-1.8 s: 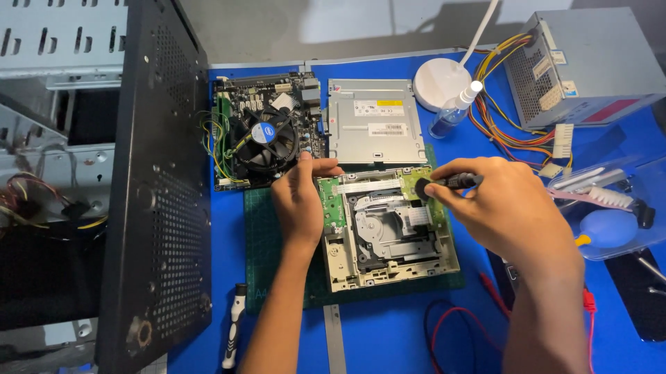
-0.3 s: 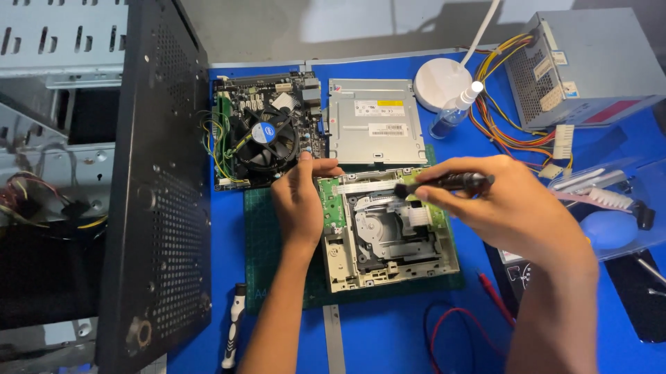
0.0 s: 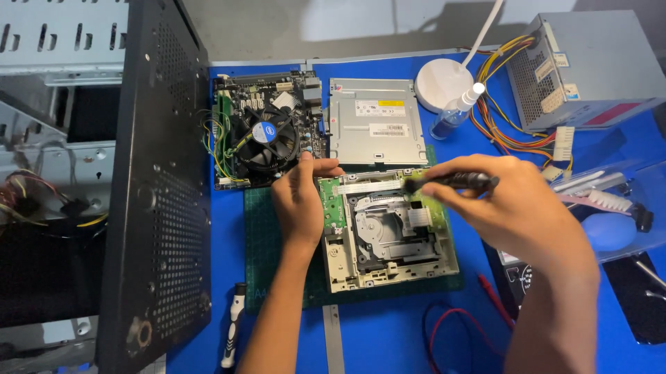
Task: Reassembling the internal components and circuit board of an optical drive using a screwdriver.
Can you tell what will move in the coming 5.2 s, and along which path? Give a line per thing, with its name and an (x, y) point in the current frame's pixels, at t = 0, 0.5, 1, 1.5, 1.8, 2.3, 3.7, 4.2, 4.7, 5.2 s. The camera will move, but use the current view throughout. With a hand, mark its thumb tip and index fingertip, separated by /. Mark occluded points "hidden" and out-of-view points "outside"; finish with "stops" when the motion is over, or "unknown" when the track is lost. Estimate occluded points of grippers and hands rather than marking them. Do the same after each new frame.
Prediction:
small black cleaning brush: (450, 183) (447, 189) (457, 186) (458, 192) (460, 195) (459, 195) (469, 211) (471, 209) (468, 184) (464, 190)
right hand: (423, 189)/(419, 186) (425, 196)/(423, 196) (431, 191)/(434, 192) (438, 200)/(436, 201) (440, 203)/(436, 203) (434, 204)/(430, 206) (445, 220)/(440, 226) (444, 222)/(437, 226) (443, 189)/(439, 196) (438, 190)/(454, 218)

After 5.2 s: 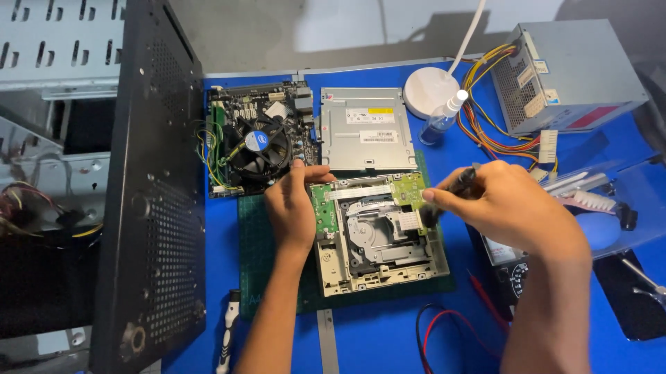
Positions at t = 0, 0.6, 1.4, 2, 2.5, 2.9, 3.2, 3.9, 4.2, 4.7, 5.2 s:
small black cleaning brush: (451, 193) (442, 173) (424, 184) (429, 185) (429, 182) (428, 178) (427, 178) (438, 172) (435, 170) (435, 181) (437, 172)
right hand: (425, 194)/(442, 221) (418, 177)/(419, 174) (396, 186)/(400, 194) (403, 184)/(408, 202) (403, 182)/(408, 194) (401, 177)/(404, 185) (402, 178)/(402, 194) (416, 171)/(416, 178) (412, 168)/(412, 173) (411, 180)/(415, 197) (410, 173)/(412, 178)

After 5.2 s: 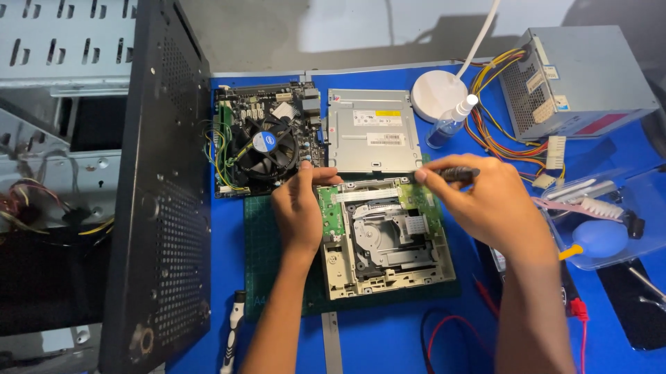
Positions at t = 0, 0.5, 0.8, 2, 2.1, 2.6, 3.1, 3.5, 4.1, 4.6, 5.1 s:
small black cleaning brush: (444, 175) (447, 167) (449, 175) (436, 185) (439, 190) (442, 188) (449, 189) (434, 225) (431, 211) (442, 221) (419, 222)
right hand: (417, 176)/(418, 180) (422, 169)/(423, 169) (428, 174)/(425, 182) (407, 182)/(408, 193) (411, 186)/(415, 202) (414, 180)/(445, 219) (422, 188)/(422, 202) (404, 229)/(419, 250) (405, 215)/(403, 215) (416, 232)/(409, 223) (396, 230)/(395, 229)

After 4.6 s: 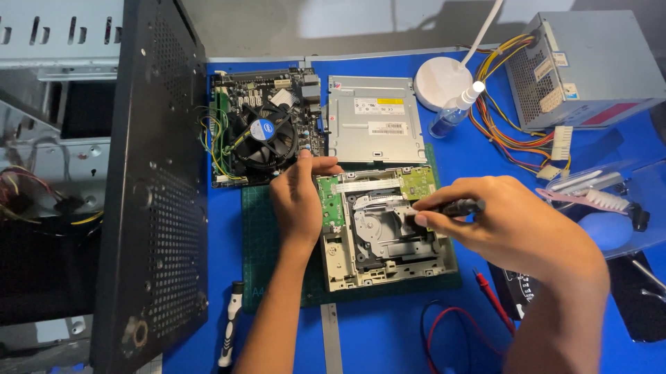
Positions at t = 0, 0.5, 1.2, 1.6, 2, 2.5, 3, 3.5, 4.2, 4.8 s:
small black cleaning brush: (445, 212) (421, 213) (411, 215) (424, 208) (432, 209) (447, 213) (447, 212) (431, 201) (426, 205) (423, 206)
right hand: (418, 223)/(411, 214) (397, 221)/(397, 220) (391, 224)/(386, 221) (399, 218)/(398, 219) (407, 216)/(403, 214) (428, 221)/(417, 223) (430, 218)/(421, 229) (413, 205)/(407, 208) (403, 210)/(399, 214) (396, 216)/(392, 214)

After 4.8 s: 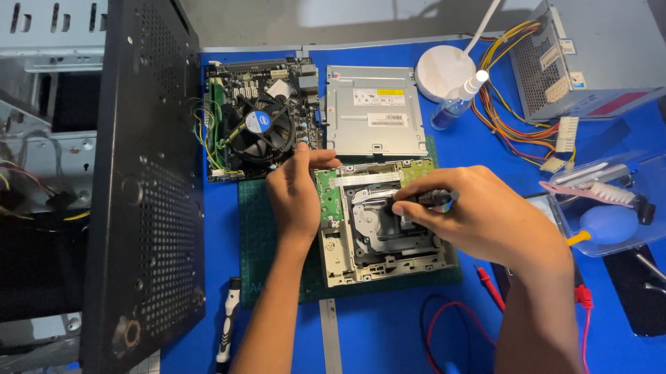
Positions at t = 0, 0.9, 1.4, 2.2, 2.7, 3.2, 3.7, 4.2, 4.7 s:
small black cleaning brush: (423, 199) (431, 212) (439, 203) (464, 192) (451, 170) (447, 166) (443, 171) (440, 168) (446, 173)
right hand: (395, 210)/(392, 208) (408, 219)/(407, 229) (413, 213)/(404, 204) (433, 194)/(447, 220) (423, 169)/(420, 184) (422, 172)/(418, 169) (414, 178)/(415, 175) (412, 174)/(407, 164) (421, 180)/(416, 177)

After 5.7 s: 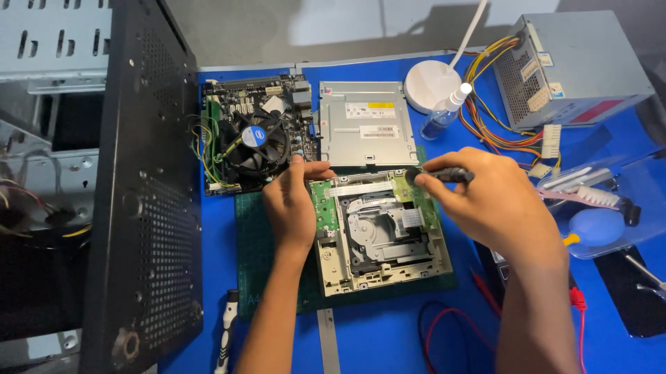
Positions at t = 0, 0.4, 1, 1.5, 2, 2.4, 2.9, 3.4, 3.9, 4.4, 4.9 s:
small black cleaning brush: (439, 176) (430, 190) (438, 191) (446, 168) (449, 169) (444, 186) (446, 183) (445, 185) (423, 208) (421, 210) (417, 214)
right hand: (420, 179)/(424, 175) (407, 199)/(402, 199) (413, 197)/(407, 197) (421, 170)/(424, 174) (425, 170)/(427, 172) (417, 187)/(418, 204) (420, 182)/(424, 202) (418, 182)/(421, 202) (400, 208)/(397, 217) (402, 216)/(398, 211) (392, 222)/(393, 227)

